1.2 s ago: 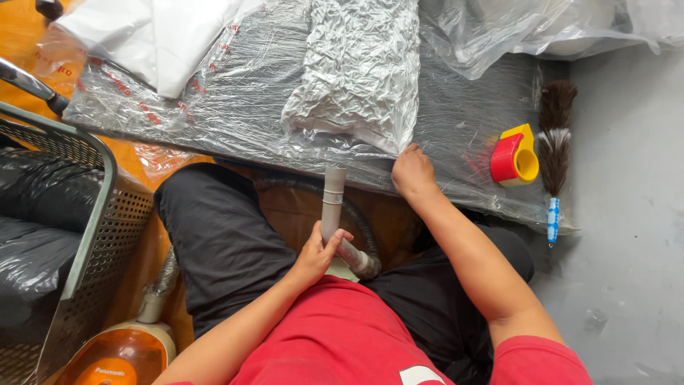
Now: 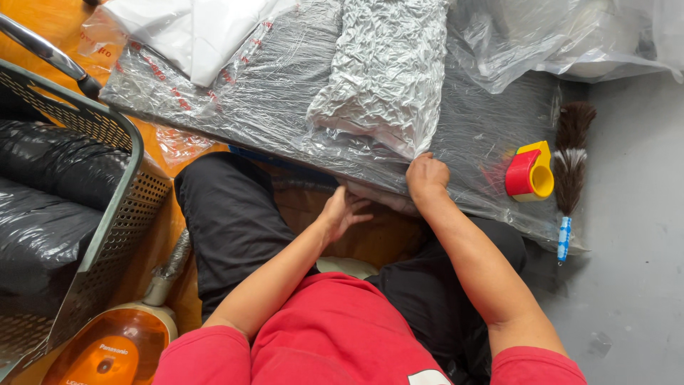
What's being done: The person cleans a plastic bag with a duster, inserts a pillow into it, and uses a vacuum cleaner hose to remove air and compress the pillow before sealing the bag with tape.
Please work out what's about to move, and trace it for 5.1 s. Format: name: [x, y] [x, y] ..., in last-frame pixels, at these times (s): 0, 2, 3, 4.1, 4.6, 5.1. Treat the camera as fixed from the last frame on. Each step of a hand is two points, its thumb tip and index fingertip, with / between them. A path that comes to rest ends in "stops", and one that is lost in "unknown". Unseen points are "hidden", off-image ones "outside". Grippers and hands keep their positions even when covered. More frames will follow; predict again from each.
white pillow in clear plastic bag: [385, 70] hidden [388, 65] [388, 84] [381, 76] [365, 77]
left hand: [347, 180]/[358, 186] outside [352, 83]/[317, 90] [375, 111]/[357, 124] [389, 107]/[368, 113] [439, 107]/[424, 79]

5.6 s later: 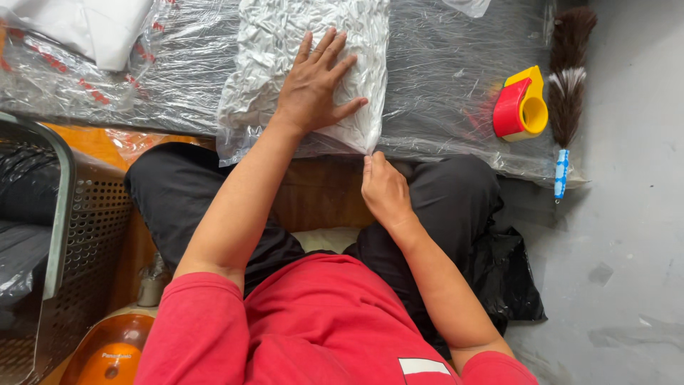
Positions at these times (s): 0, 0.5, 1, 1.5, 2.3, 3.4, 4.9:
white pillow in clear plastic bag: [305, 59] [306, 71] [311, 71] [310, 76] [307, 72] [313, 89] [307, 92]
red and yellow tape dispenser: [520, 106] [520, 106] [520, 106] [520, 106] [521, 98] [435, 167] [401, 176]
left hand: [365, 96]/[355, 58] [365, 165]/[363, 156] [378, 159]/[371, 158] [369, 158]/[373, 161] [364, 160]/[370, 160] [368, 162]/[379, 161] [364, 160]/[370, 166]
right hand: [366, 161]/[373, 170] [368, 162]/[376, 168] [366, 177]/[375, 163] [365, 207]/[374, 172] [506, 108]/[522, 108] [466, 168]/[452, 160] [418, 175]/[416, 172]

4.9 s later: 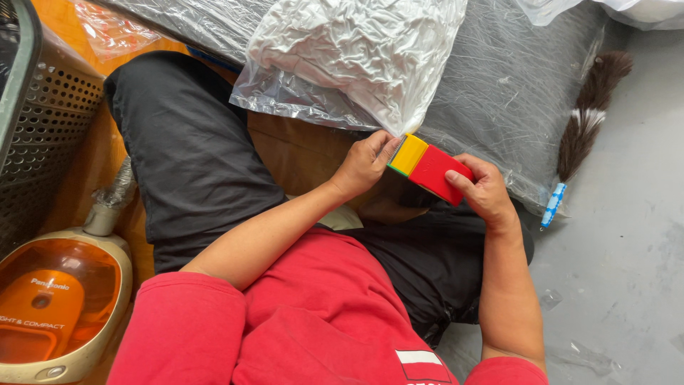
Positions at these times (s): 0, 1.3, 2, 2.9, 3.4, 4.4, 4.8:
white pillow in clear plastic bag: [358, 45] [341, 49] [334, 42] [343, 42] stops
red and yellow tape dispenser: [431, 169] [448, 198] [481, 187] [530, 113] stops
left hand: [396, 141]/[397, 148] [385, 135]/[386, 145] [378, 135]/[376, 145] [373, 135]/[375, 141] [372, 136]/[372, 147] [367, 144]/[369, 164] [367, 146]/[367, 163]
right hand: [446, 172]/[443, 169] [458, 203]/[463, 201] [488, 184]/[493, 187] [421, 152]/[419, 140] [406, 161]/[398, 155] [351, 139]/[342, 141] [343, 134]/[334, 135]

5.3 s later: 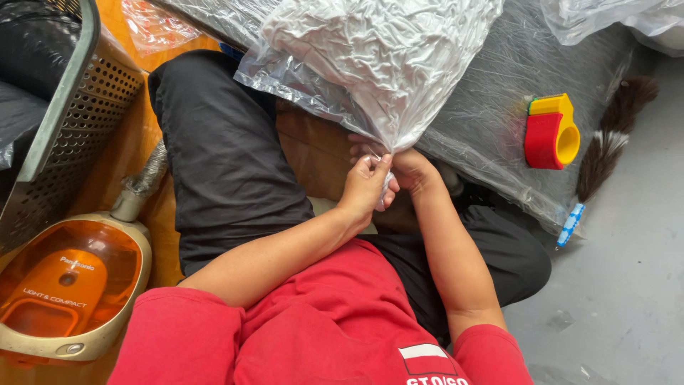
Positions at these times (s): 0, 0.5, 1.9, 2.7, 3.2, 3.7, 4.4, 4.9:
white pillow in clear plastic bag: [376, 51] [378, 45] [375, 62] [376, 62] [375, 64] [375, 66] [371, 66] [370, 63]
left hand: [388, 154]/[388, 166] [388, 167]/[394, 171] [394, 173]/[400, 166] [401, 165]/[394, 171] stops
right hand: [363, 147]/[353, 144] [373, 158]/[369, 151] [424, 176]/[431, 164] [413, 176]/[410, 168] [412, 178]/[417, 159] [420, 172]/[417, 166] [421, 173]/[416, 169] [422, 173]/[427, 169]

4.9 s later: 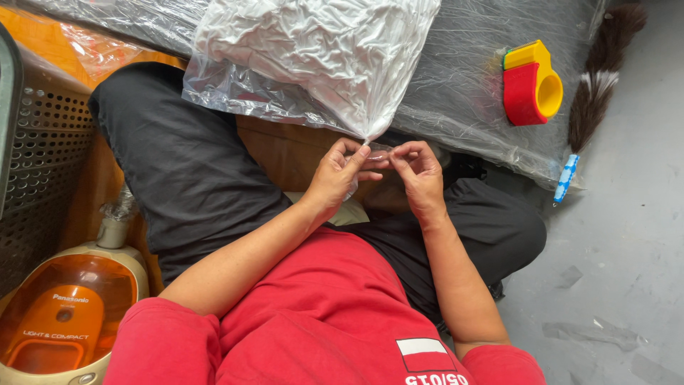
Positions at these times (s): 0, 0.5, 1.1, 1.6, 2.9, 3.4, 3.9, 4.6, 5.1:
white pillow in clear plastic bag: [315, 48] [317, 45] [318, 43] [320, 41] outside outside outside outside outside
left hand: [368, 146]/[367, 151] [370, 145]/[369, 151] [366, 148]/[369, 155] [362, 150]/[365, 155] [356, 153]/[360, 151] [362, 147]/[363, 151] [372, 146]/[365, 154] stops
right hand: [395, 154]/[400, 149] [384, 158]/[387, 150] [391, 156]/[389, 147] [374, 144]/[372, 137] [364, 149]/[363, 142] [371, 147]/[375, 138] [368, 152]/[371, 145] [378, 152]/[379, 143] [377, 142]/[378, 133]

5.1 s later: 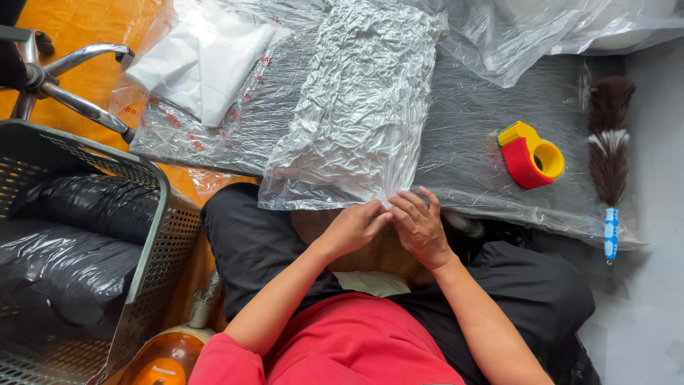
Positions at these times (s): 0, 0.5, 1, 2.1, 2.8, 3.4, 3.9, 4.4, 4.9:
white pillow in clear plastic bag: [361, 107] [368, 107] [379, 102] [396, 94] [391, 103] [392, 94] [395, 90] [397, 81] [394, 74]
left hand: [389, 216]/[386, 217] [340, 222]/[337, 204] [357, 190]/[361, 169] [381, 155]/[370, 149] [376, 170]/[372, 168] [394, 197]/[422, 176] [388, 156]/[413, 138] [398, 171]/[412, 139] [403, 151]/[411, 122]
right hand: [390, 215]/[388, 208] [414, 197]/[415, 194] [431, 191]/[429, 182] [427, 173]/[442, 152] [417, 192]/[429, 180] [426, 167]/[424, 162] [420, 155]/[419, 154] [421, 166]/[433, 121] [409, 159]/[423, 111]

